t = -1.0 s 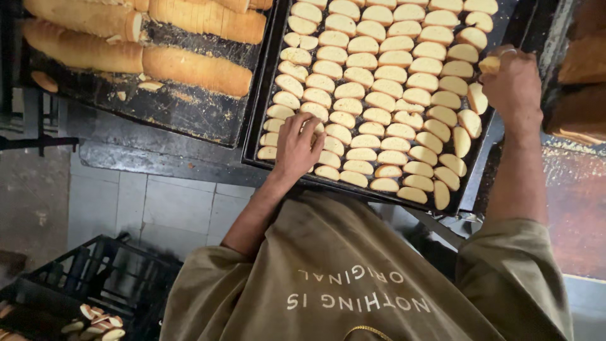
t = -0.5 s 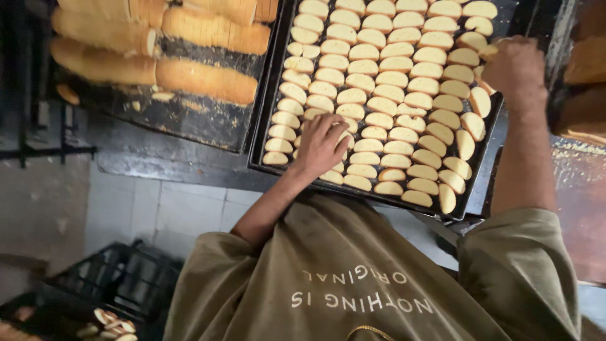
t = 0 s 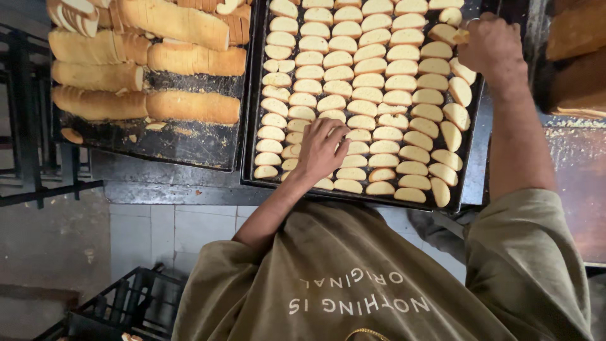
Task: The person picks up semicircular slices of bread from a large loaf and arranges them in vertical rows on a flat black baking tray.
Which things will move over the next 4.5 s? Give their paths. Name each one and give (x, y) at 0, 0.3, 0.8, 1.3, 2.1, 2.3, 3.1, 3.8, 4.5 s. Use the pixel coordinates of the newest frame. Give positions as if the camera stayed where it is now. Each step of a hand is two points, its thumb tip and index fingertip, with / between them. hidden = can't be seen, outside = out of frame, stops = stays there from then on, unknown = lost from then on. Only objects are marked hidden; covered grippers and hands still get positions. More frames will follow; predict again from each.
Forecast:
semicircular bread slice: hidden hidden hidden hidden hidden hidden hidden (364, 93) (407, 65)
left hand: (348, 140)/(347, 132) (379, 128)/(378, 121) (431, 54)/(440, 43) (430, 52)/(434, 47) (371, 120)/(364, 105) (259, 128)/(254, 123) (174, 47)/(177, 33) (318, 115)/(309, 102) (250, 114)/(245, 110)
right hand: (467, 46)/(468, 31) (469, 31)/(472, 33) (465, 36)/(467, 39) (466, 48)/(462, 39) (465, 47)/(455, 32) (456, 53)/(466, 16) (290, 160)/(290, 137) (376, 100)/(375, 89) (456, 25)/(474, 5)

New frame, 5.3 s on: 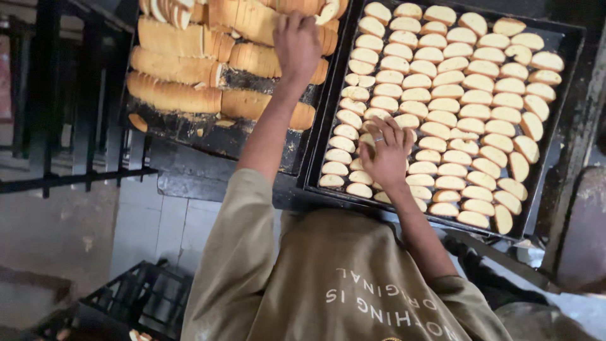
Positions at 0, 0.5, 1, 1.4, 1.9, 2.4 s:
black baking tray of bread slices: (440, 118) (440, 118) (440, 118) (440, 118) (440, 118) (433, 138)
small curved bread slice: hidden (372, 50) (435, 105) (538, 54) (544, 60) (544, 60)
left hand: (315, 29)/(312, 22) (388, 66)/(382, 56) (447, 114)/(440, 97) (339, 127)/(322, 118) (337, 131)/(329, 132) (339, 126)/(336, 126)
right hand: (361, 144)/(368, 128) (397, 130)/(406, 113) (461, 110)/(461, 100) (573, 53)/(569, 50) (531, 163)/(546, 164) (522, 203)/(518, 217)

